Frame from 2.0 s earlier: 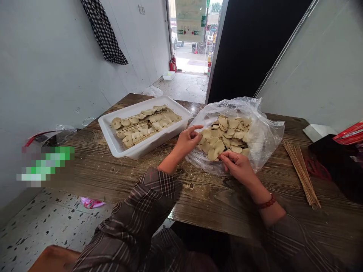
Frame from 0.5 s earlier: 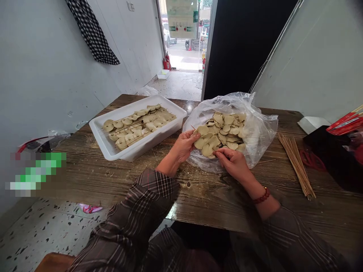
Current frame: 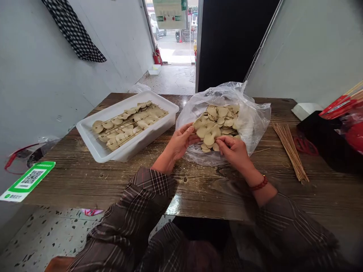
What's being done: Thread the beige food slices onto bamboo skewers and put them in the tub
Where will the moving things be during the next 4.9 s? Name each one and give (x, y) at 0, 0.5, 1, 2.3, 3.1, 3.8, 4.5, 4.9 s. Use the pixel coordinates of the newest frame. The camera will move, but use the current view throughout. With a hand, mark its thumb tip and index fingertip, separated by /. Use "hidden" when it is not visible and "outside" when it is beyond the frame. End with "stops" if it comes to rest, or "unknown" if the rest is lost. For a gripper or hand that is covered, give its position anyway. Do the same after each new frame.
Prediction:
bamboo skewer loaded with beige slices: (208, 132) (220, 121) (221, 121) (221, 121) (220, 121) (219, 122) (203, 141) (203, 142)
small round beige slice: hidden hidden (199, 138) (190, 127) (198, 126) (193, 124) (180, 122) (179, 122)
left hand: (197, 128)/(198, 125) (206, 149)/(207, 144) (202, 142)/(203, 136) (192, 127)/(190, 128) (196, 131)/(201, 127) (195, 126)/(191, 123) (180, 123)/(179, 120) (179, 124)/(176, 122)
right hand: (217, 141)/(215, 144) (229, 131)/(225, 134) (229, 131)/(224, 134) (229, 132)/(225, 134) (228, 132)/(223, 134) (227, 134)/(222, 135) (214, 149)/(211, 151) (213, 150)/(211, 153)

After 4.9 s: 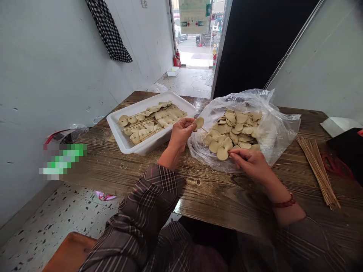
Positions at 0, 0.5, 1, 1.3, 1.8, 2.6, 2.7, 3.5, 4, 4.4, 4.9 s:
small round beige slice: (199, 122) (200, 125) (201, 125) (201, 125) (203, 127) (206, 128) (207, 127) (207, 126) (207, 129) (208, 131) (204, 129)
left hand: (198, 125)/(195, 123) (202, 125)/(200, 125) (200, 126)/(198, 125) (200, 125)/(197, 124) (201, 127)/(200, 126) (206, 130)/(201, 129) (207, 129)/(202, 129) (210, 128)/(207, 128) (208, 127)/(206, 130) (209, 128)/(208, 131) (209, 130)/(209, 131)

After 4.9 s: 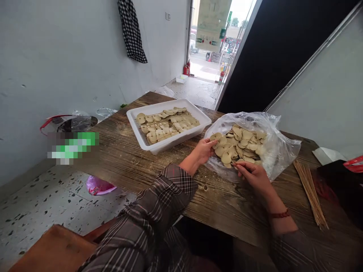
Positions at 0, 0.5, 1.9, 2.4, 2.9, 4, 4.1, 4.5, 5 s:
bamboo skewer loaded with beige slices: (226, 151) (229, 151) (167, 127) (167, 124) (162, 120) stops
right hand: (236, 165)/(232, 165) (240, 163)/(239, 163) (179, 129)/(175, 129) (173, 125)/(176, 126) (156, 126)/(160, 129) unknown

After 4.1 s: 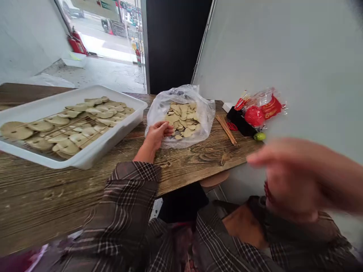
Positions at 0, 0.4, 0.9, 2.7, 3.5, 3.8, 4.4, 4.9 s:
thin bamboo skewer: hidden hidden (216, 149) hidden (197, 130) (196, 131) stops
left hand: (169, 123)/(169, 124) (170, 124)/(169, 125) (169, 124)/(169, 126) (174, 121)/(169, 118) (168, 128)/(168, 128) (169, 132)/(167, 129) stops

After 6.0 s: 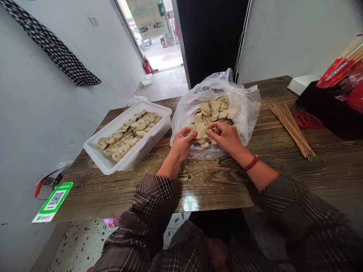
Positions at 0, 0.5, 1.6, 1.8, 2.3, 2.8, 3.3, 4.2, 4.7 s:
thin bamboo skewer: (217, 141) (216, 137) (202, 142) stops
broad beige slice: (201, 132) (201, 131) (192, 138) stops
left hand: (199, 133)/(195, 132) (199, 132)/(193, 131) (179, 125)/(175, 124) (177, 124)/(173, 124) (177, 125)/(174, 124) (182, 126)/(180, 125) stops
right hand: (207, 132)/(209, 132) (211, 127)/(210, 130) (202, 141)/(195, 140) (202, 142)/(195, 142) stops

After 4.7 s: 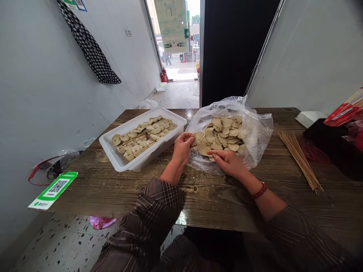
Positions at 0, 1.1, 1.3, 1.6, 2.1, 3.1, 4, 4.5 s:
thin bamboo skewer: (214, 154) (214, 154) (213, 154) (214, 153) (217, 151) (222, 144) (216, 156) (216, 156)
broad beige slice: (204, 150) (206, 150) (205, 150) (205, 150) (210, 151) (215, 137) (211, 153) (211, 154)
oval beige slice: (198, 138) (203, 137) (200, 136) (201, 137) (207, 144) (211, 133) (204, 146) (203, 146)
left hand: (197, 137)/(192, 137) (201, 136)/(199, 136) (199, 134)/(197, 135) (202, 137)/(199, 138) (210, 143)/(208, 141) (198, 136)/(196, 138) (194, 137)/(192, 133) (198, 138)/(196, 136)
right hand: (213, 155)/(206, 155) (212, 152)/(208, 155) (212, 152)/(208, 155) (212, 152)/(209, 156) (215, 150)/(213, 154) (224, 143)/(220, 145) (221, 155)/(218, 159) (220, 156)/(217, 159)

